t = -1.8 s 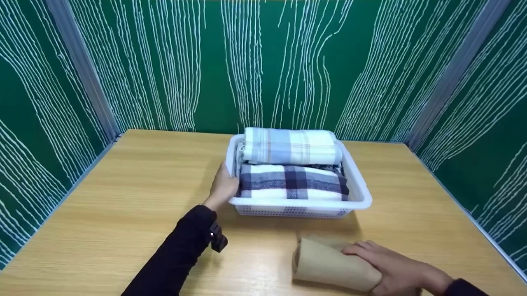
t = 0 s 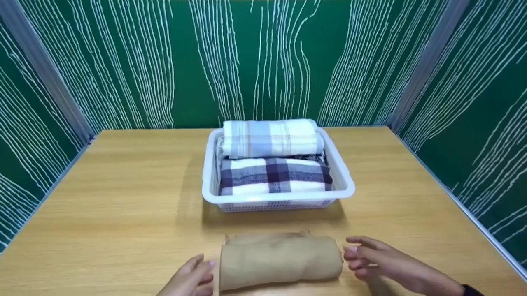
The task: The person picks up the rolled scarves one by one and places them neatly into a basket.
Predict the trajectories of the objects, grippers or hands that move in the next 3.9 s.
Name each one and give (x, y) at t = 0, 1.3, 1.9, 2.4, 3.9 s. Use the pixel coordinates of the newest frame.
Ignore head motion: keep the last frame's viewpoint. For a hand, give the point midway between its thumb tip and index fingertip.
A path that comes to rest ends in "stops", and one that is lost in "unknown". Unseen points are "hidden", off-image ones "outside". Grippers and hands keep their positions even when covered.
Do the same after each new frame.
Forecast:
rolled tan scarf: (280, 261) (290, 261) (298, 226) (285, 150) hidden
left hand: (218, 255) (249, 250) (246, 195) (236, 135) unknown
right hand: (358, 241) (328, 241) (343, 191) (333, 127) unknown

